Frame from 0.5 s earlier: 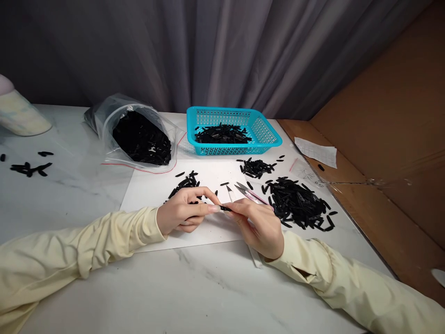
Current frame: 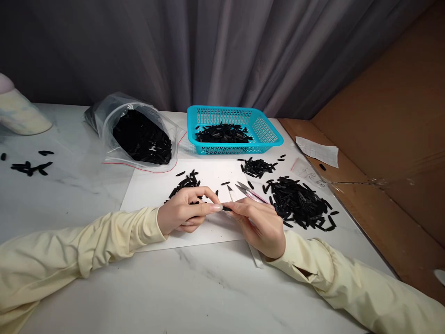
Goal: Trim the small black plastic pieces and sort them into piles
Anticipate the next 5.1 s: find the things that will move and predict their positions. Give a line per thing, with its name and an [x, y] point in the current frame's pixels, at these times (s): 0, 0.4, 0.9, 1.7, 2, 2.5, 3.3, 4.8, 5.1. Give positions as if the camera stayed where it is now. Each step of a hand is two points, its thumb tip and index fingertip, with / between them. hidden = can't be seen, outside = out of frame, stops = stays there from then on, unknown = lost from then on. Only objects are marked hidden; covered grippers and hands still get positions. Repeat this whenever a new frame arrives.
small black plastic piece: [227, 209] [223, 207] [222, 204] [222, 202] [221, 201] [219, 199] [218, 200] [223, 195] [222, 197]
clear plastic bag with long white strip: [254, 254] [254, 254] [247, 239] [302, 218] [311, 215] [297, 233] [258, 252] [310, 196] [310, 199]
left hand: [222, 207]/[216, 210] [223, 202]/[216, 212] [222, 202]/[216, 210] [221, 202]/[215, 208] [219, 202]/[215, 208] stops
right hand: [234, 212]/[226, 208] [236, 208]/[231, 202] [244, 211]/[240, 211] [251, 222]/[248, 229] [248, 209]/[242, 210] [231, 207]/[233, 216] [228, 210]/[224, 219] [234, 199]/[246, 206] [234, 200]/[245, 208]

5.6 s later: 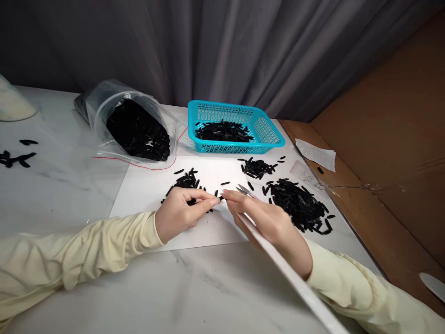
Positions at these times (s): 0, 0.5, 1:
clear plastic bag with long white strip: [282, 264] [269, 246] [242, 250]
left hand: [218, 199]/[218, 208] [215, 134]/[214, 141] [235, 143]/[236, 161]
right hand: [236, 210]/[225, 210] [248, 205]/[232, 199] [234, 193]/[233, 178]

